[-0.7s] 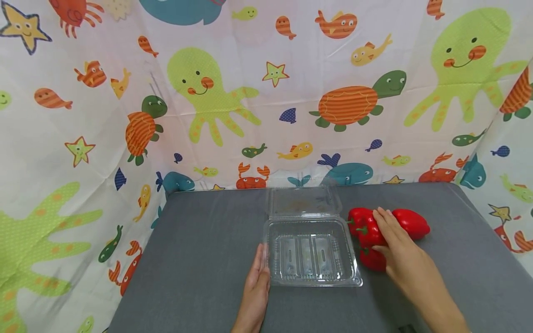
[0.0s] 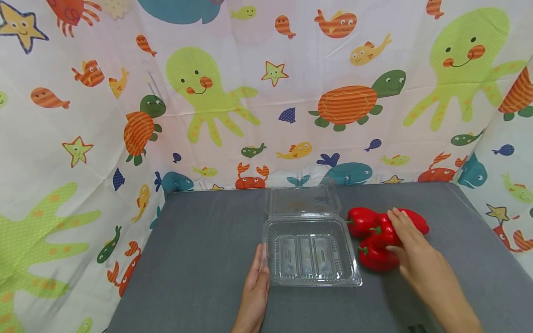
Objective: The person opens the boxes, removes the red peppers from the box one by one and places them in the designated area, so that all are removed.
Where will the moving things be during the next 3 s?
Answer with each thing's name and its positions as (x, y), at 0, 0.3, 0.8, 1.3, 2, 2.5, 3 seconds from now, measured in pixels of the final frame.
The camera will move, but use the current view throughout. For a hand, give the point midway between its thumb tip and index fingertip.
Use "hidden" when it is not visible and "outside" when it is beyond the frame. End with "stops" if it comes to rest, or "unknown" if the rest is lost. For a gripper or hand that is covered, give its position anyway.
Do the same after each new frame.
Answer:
red bell pepper: (386, 231) (394, 231) (405, 232) (418, 242) (419, 250) (418, 254) (419, 256)
right hand: (387, 232) (393, 232) (409, 234) (419, 239) (419, 247) (417, 252) (418, 253)

